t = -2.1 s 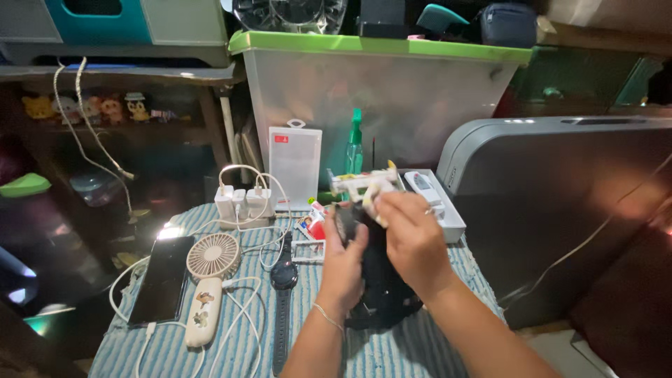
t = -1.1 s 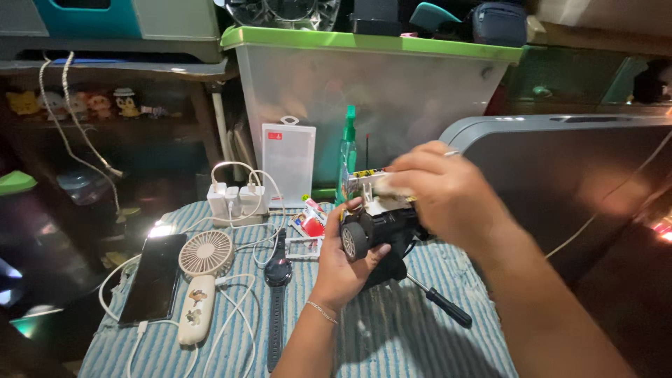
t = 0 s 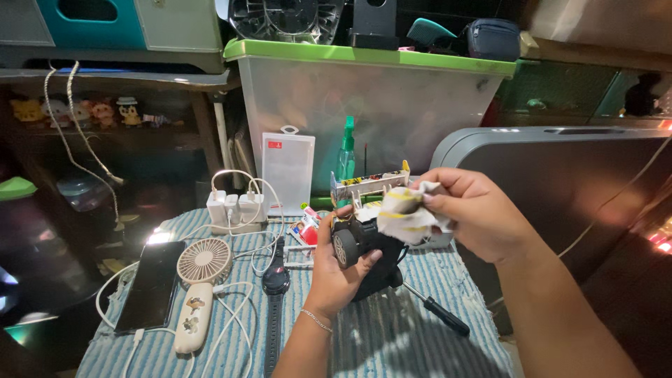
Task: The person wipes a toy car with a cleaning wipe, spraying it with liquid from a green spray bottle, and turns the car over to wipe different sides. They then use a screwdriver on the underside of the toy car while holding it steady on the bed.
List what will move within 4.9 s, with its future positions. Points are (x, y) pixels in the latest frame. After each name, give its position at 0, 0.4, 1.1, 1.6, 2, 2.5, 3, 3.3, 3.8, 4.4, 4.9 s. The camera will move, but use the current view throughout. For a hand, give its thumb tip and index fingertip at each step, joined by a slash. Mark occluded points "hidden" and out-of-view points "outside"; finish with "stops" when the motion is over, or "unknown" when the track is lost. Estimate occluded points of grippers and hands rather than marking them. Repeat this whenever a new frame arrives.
black and white toy car: (373, 236) (372, 238) (361, 240) (370, 244) (372, 241) (353, 237) (357, 253) (354, 259) (354, 269) (343, 237) (351, 219)
white and yellow cleaning wipe: (407, 213) (388, 208) (354, 211) (351, 196) (361, 182) (386, 202) (367, 210) (408, 269) (416, 270) (425, 277) (435, 283)
left hand: (382, 254)/(352, 209) (384, 258)/(354, 210) (381, 254)/(352, 210) (383, 256)/(356, 210) (382, 257)/(353, 211) (353, 240)/(320, 205) (332, 227)/(320, 211) (328, 225)/(320, 214) (327, 229)/(329, 220) (326, 229)/(304, 213) (351, 217)/(310, 195)
right hand: (425, 195)/(412, 189) (397, 222)/(392, 211) (366, 234)/(354, 225) (368, 203)/(349, 189) (390, 192)/(372, 188) (414, 215)/(391, 199) (385, 226)/(371, 209) (415, 265)/(410, 260) (423, 275)/(416, 266) (393, 279)/(391, 291) (387, 265)/(387, 267)

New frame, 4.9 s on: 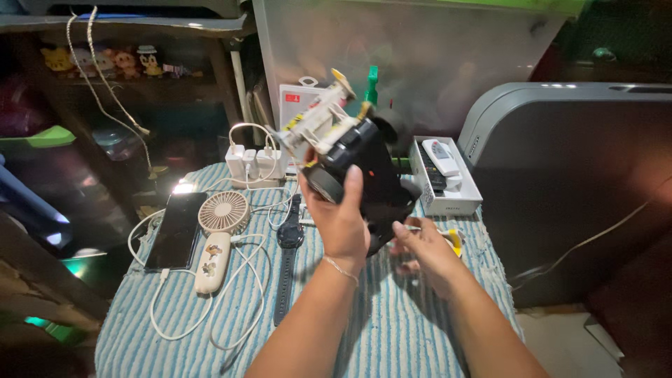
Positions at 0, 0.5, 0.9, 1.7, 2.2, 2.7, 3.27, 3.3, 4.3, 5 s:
black and white toy car: (359, 173) (387, 204) (396, 279) (358, 277) (352, 283) (353, 282) (367, 265) (367, 265) (365, 233) (365, 227)
left hand: (358, 171)/(316, 145) (275, 184)/(357, 175) (371, 246)/(382, 240) (340, 243)/(327, 261) (335, 245)/(320, 270) (337, 243)/(323, 267) (354, 245)/(333, 231) (355, 246)/(333, 228) (350, 212)/(348, 201) (350, 213)/(349, 200)
right hand: (399, 224)/(401, 227) (455, 183)/(437, 172) (396, 216)/(385, 195) (307, 213)/(302, 208) (298, 218)/(300, 214) (297, 218)/(300, 216) (378, 188)/(379, 187) (381, 192)/(381, 190) (388, 195)/(387, 190) (377, 197)/(376, 191)

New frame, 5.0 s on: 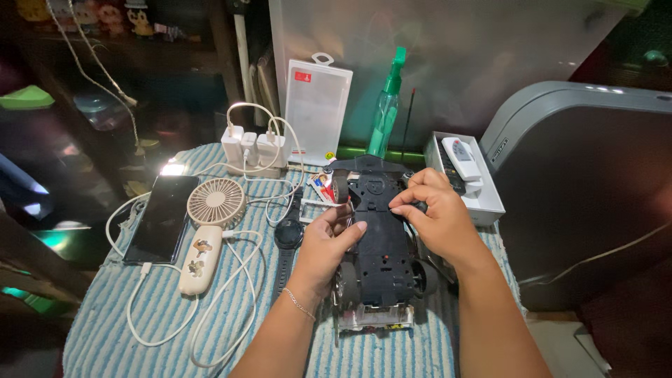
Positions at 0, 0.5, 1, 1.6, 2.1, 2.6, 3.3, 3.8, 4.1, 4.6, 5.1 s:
black and white toy car: (378, 244) (378, 244) (378, 245) (378, 245) (375, 249) (374, 255) (373, 257) (379, 259) stops
black-handled screwdriver: hidden hidden hidden hidden (461, 289) (461, 295) (485, 232) (439, 210) stops
left hand: (363, 226)/(361, 209) (364, 227)/(361, 209) (363, 226)/(359, 210) (362, 226)/(358, 210) (359, 228)/(359, 215) (357, 233)/(355, 226) (356, 229)/(364, 221) (358, 238)/(366, 211) (361, 238)/(367, 208) (362, 240)/(369, 212) (363, 241)/(370, 213)
right hand: (396, 211)/(395, 204) (393, 211)/(392, 205) (404, 209)/(397, 201) (399, 211)/(394, 209) (432, 205)/(429, 196) (467, 321)/(458, 286) (493, 240)/(486, 221) (464, 205)/(454, 187) (464, 205)/(452, 188) stops

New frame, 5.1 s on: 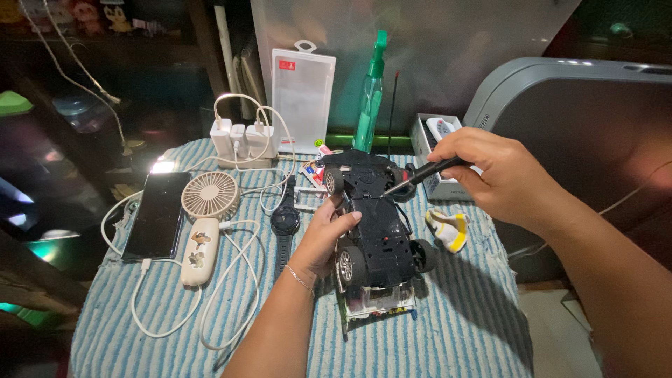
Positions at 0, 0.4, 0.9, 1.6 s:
right hand: (447, 174)/(434, 158) (445, 176)/(432, 160) (434, 180)/(423, 167) (418, 159)/(419, 154)

